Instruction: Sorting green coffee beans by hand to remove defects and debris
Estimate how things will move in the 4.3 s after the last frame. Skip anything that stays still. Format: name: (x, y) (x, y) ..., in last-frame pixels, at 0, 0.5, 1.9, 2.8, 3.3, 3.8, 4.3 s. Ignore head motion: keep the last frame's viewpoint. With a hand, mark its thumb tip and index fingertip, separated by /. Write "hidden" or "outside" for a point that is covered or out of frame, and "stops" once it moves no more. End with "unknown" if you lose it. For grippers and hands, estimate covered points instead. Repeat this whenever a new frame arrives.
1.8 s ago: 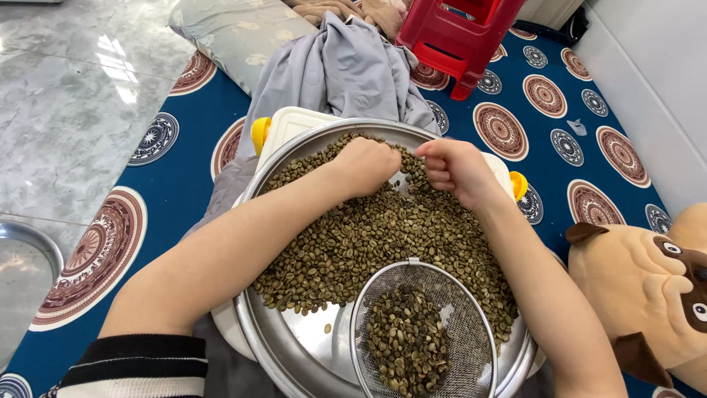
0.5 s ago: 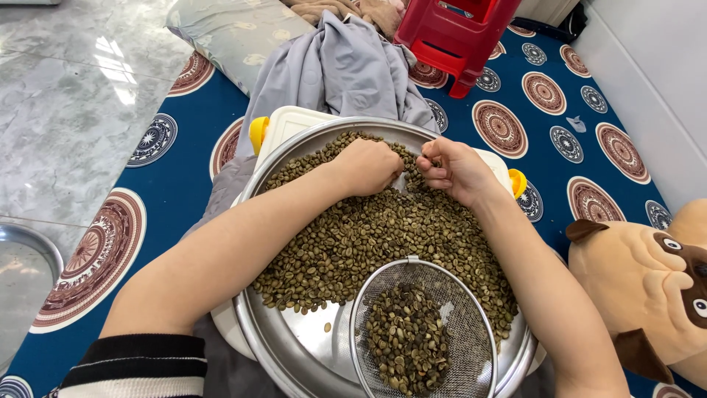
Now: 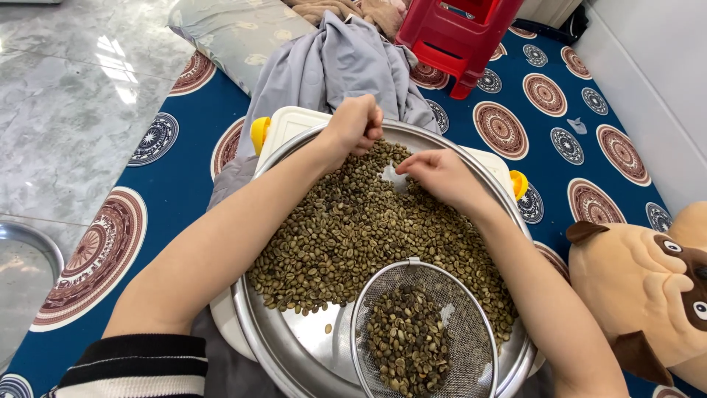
left hand: (378, 113)/(381, 120) (386, 135)/(391, 146) (374, 158)/(376, 161) (384, 164)/(382, 170) (413, 154)/(412, 154) (405, 118)/(386, 146) (372, 159)/(370, 160)
right hand: (415, 173)/(400, 172) (398, 183)/(392, 179) (406, 173)/(395, 166) (393, 171)/(392, 166) (420, 149)/(410, 152) (403, 174)/(401, 171) (399, 171)/(396, 169)

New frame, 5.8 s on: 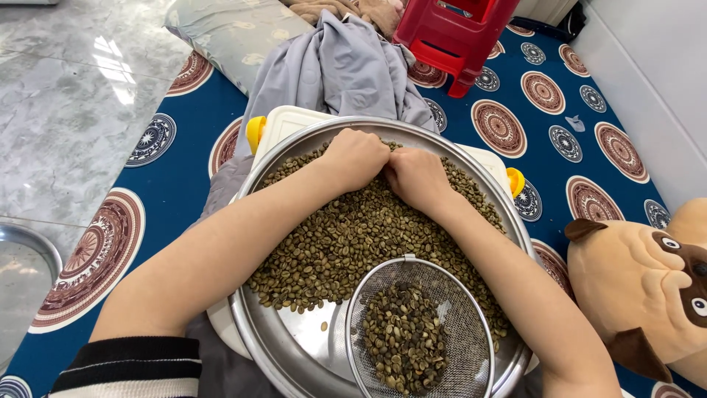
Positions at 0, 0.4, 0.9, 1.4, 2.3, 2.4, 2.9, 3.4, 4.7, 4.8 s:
small bunch of dark coffee beans: hidden hidden (438, 145) hidden hidden hidden (422, 164) hidden hidden hidden
left hand: (370, 154)/(371, 159) (380, 155)/(367, 154) (384, 137)/(391, 149) (397, 179)/(402, 180) (393, 158)/(390, 163) (400, 154)/(395, 153) (416, 146)/(407, 147) (399, 126)/(390, 144) (378, 164)/(374, 153) (391, 157)/(384, 157)
right hand: (390, 169)/(394, 169) (387, 171)/(391, 168) (435, 136)/(427, 127) (433, 146)/(419, 144) (417, 152)/(411, 161) (408, 142)/(402, 164) (412, 142)/(406, 152) (403, 157)/(402, 161) (404, 180)/(409, 182) (414, 162)/(413, 169)

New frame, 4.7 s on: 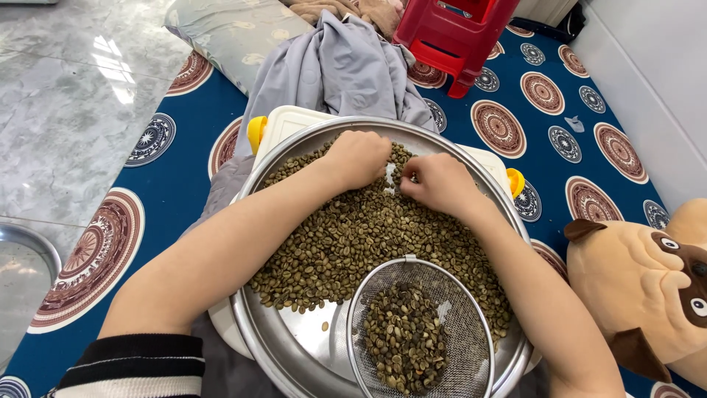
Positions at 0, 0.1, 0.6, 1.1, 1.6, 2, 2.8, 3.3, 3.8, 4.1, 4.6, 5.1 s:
left hand: (378, 163)/(374, 152) (391, 156)/(384, 156) (397, 183)/(403, 188) (391, 167)/(396, 176) (380, 168)/(379, 168) (392, 183)/(395, 184) (395, 182)/(391, 178) (410, 140)/(396, 163) (394, 178)/(394, 178) (405, 163)/(396, 159) (401, 174)/(401, 177) (390, 180)/(396, 183)
right hand: (404, 179)/(409, 181) (414, 161)/(413, 168) (426, 156)/(427, 173) (414, 187)/(411, 183) (419, 180)/(416, 178) (434, 152)/(419, 149) (409, 185)/(410, 185) (434, 161)/(423, 169) (423, 191)/(421, 190) (421, 183)/(418, 184) stops

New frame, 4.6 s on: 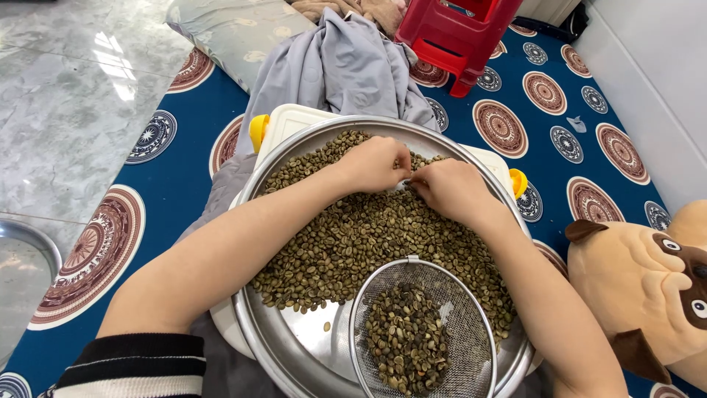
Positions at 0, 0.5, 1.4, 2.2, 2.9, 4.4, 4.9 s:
left hand: (404, 173)/(404, 176) (393, 179)/(398, 182) (411, 167)/(404, 167) (397, 138)/(398, 152) (399, 153)/(404, 159) (407, 176)/(401, 178) (393, 134)/(395, 142)
right hand: (424, 184)/(418, 183) (422, 185)/(420, 184) (417, 172)/(421, 173) (428, 182)/(429, 189) (424, 178)/(431, 183) (451, 143)/(453, 139) (437, 161)/(427, 163)

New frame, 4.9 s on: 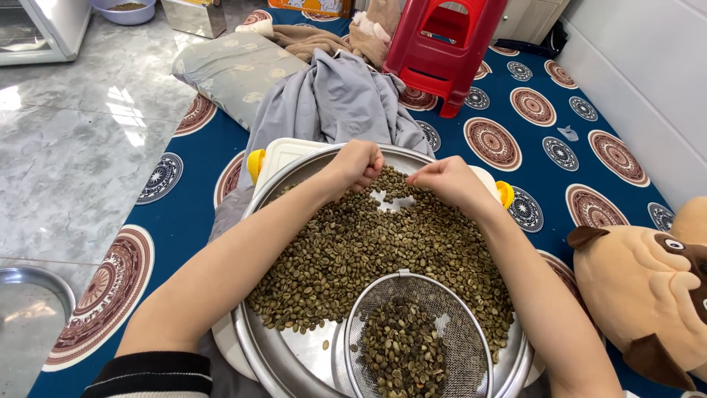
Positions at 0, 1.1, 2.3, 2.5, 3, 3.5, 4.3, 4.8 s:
left hand: (376, 159)/(379, 167) (379, 191)/(382, 188) (375, 182)/(373, 184) (364, 184)/(362, 187) (377, 187)/(377, 187) (380, 185)/(384, 187) (383, 197)/(378, 198) (385, 194)/(383, 195)
right hand: (420, 181)/(412, 184) (420, 167)/(407, 159) (407, 189)/(403, 185) (413, 196)/(409, 193) (399, 201)/(392, 196) (401, 198)/(396, 195) (403, 201)/(397, 200) (397, 198)/(400, 196)

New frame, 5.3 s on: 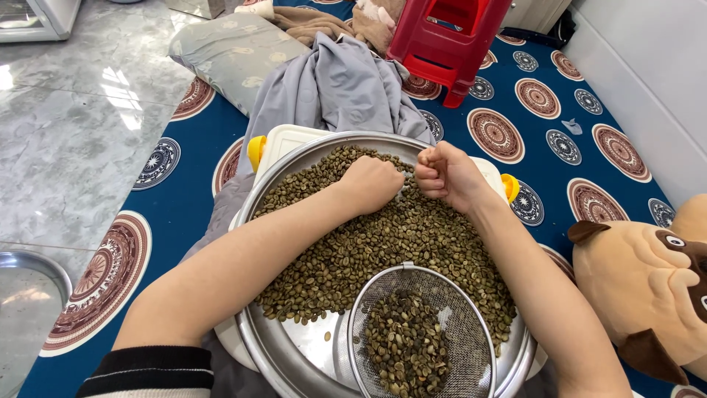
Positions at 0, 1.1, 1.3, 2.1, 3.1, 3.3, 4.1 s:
left hand: (390, 179)/(382, 187) (383, 181)/(385, 183) (382, 184)/(382, 184) (378, 177)/(372, 183) stops
right hand: (429, 155)/(425, 159) (404, 199)/(398, 194) (402, 196)/(397, 193) (401, 187)/(397, 186) (404, 197)/(403, 194) (404, 198)/(403, 193) (427, 172)/(421, 182)

